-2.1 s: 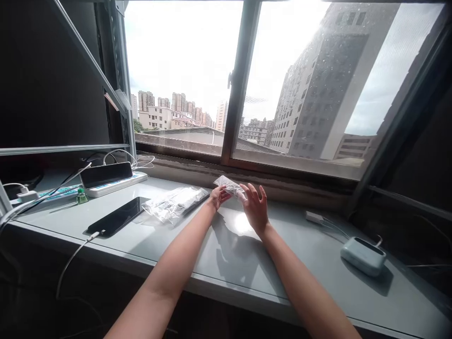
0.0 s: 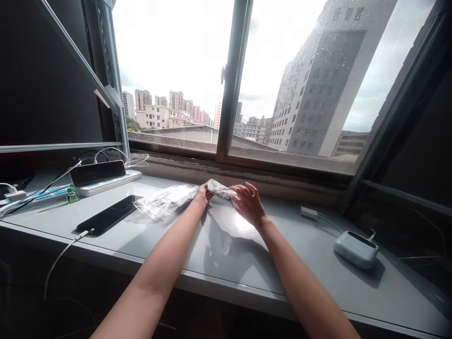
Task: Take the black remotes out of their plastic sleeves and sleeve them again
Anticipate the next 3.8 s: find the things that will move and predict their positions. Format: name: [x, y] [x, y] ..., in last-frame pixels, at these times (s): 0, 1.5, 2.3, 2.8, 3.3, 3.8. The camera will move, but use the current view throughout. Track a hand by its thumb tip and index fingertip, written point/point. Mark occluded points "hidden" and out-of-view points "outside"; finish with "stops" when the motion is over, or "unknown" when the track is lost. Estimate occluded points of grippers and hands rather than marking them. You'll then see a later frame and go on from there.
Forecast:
black remote: [222, 191] [235, 189] [261, 184] [264, 189] [246, 204] [243, 204]
clear plastic sleeve: [221, 190] [228, 184] [216, 191] [222, 204] [223, 205] [225, 211]
right hand: [234, 197]/[228, 196] [234, 195]/[228, 193] [287, 180]/[276, 179] [257, 181]/[254, 184] [236, 202]/[236, 205] [243, 203]/[243, 196]

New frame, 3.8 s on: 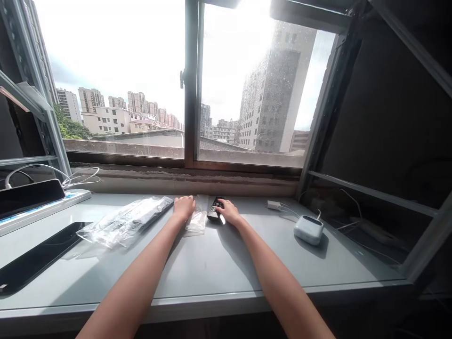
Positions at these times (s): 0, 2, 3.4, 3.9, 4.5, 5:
black remote: hidden [171, 201] [195, 198] [198, 196] [200, 197] [202, 197]
clear plastic sleeve: hidden [173, 202] [194, 199] [196, 196] [198, 196] [201, 196]
left hand: [196, 201]/[195, 204] [168, 191]/[170, 192] [185, 195]/[190, 192] [190, 193]/[196, 192] [190, 194]/[196, 191] [195, 195]/[202, 192]
right hand: [216, 207]/[217, 200] [215, 205]/[207, 206] [204, 201]/[200, 203] [212, 198]/[204, 199] stops

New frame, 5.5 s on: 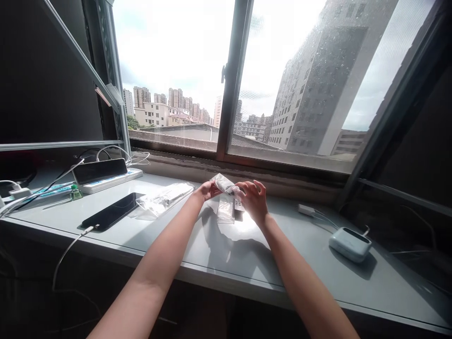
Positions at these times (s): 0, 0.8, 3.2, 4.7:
black remote: [227, 186] [219, 186] [257, 196] [249, 204]
clear plastic sleeve: [225, 185] [215, 185] hidden [225, 204]
left hand: [215, 181]/[222, 181] [202, 183]/[205, 180] unknown
right hand: [240, 191]/[233, 191] [233, 193]/[230, 191] [264, 188]/[260, 190] [251, 200]/[252, 197]

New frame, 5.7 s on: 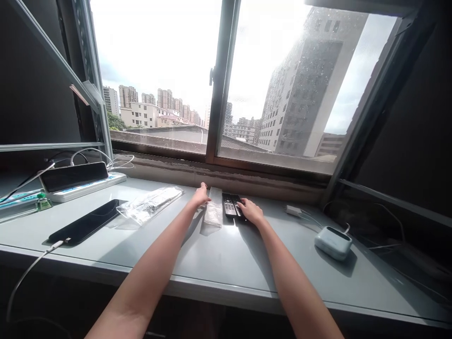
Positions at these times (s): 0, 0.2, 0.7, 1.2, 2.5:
black remote: [157, 200] [157, 200] [157, 200] [156, 201] [194, 179]
clear plastic sleeve: [151, 202] [151, 202] [151, 202] [150, 204] [196, 180]
left hand: [210, 200]/[207, 188] [208, 197]/[206, 188] [186, 193]/[188, 188] [181, 192]/[184, 189] [182, 173]/[183, 173]

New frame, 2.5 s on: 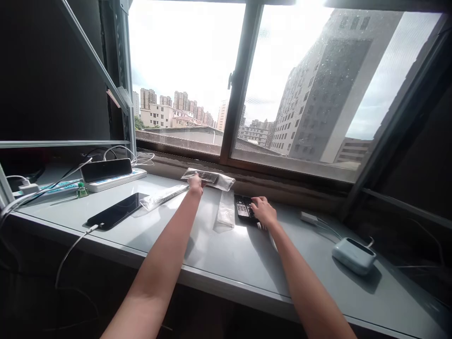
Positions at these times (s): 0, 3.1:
black remote: [208, 178] [232, 193]
clear plastic sleeve: [210, 179] [229, 193]
right hand: [254, 202]/[251, 199] [241, 195]/[233, 193]

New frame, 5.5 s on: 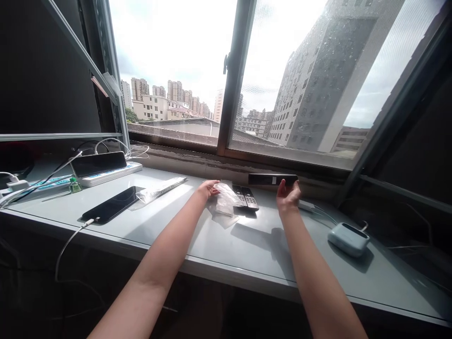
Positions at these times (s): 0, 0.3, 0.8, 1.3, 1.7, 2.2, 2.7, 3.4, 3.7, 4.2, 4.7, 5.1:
black remote: [273, 180] [275, 181] [273, 189] [261, 198] [260, 200] [258, 200] [258, 200] [258, 200] [258, 200] [258, 200] hidden hidden
black remote: [165, 188] [165, 188] [165, 188] [165, 188] [165, 188] [165, 188] [165, 188] [185, 185] [188, 183] [197, 161] [209, 172] [219, 182]
clear plastic sleeve: [225, 197] [229, 196] [234, 199] [234, 199] [233, 199] [226, 202] stops
clear plastic sleeve: [160, 190] [160, 190] [160, 190] [160, 190] [160, 190] [160, 190] [160, 190] [180, 189] [187, 185] [199, 165] [220, 180] [219, 183]
left hand: [220, 181]/[218, 181] [225, 188]/[223, 181] [225, 190]/[223, 180] [226, 189]/[223, 179] [226, 187]/[223, 178] [224, 181]/[217, 176] [187, 188]/[177, 178] [192, 187]/[190, 181] [192, 186]/[191, 182] [199, 161]/[192, 159] unknown
right hand: [296, 180]/[291, 180] [300, 182]/[293, 181] [279, 183]/[273, 184] [264, 202]/[260, 189] [267, 203]/[260, 192] [263, 200]/[261, 194] [264, 200]/[261, 195] [264, 199]/[261, 196] [264, 199]/[262, 196] [264, 199]/[261, 197] [240, 184]/[236, 186] [230, 188]/[227, 187]

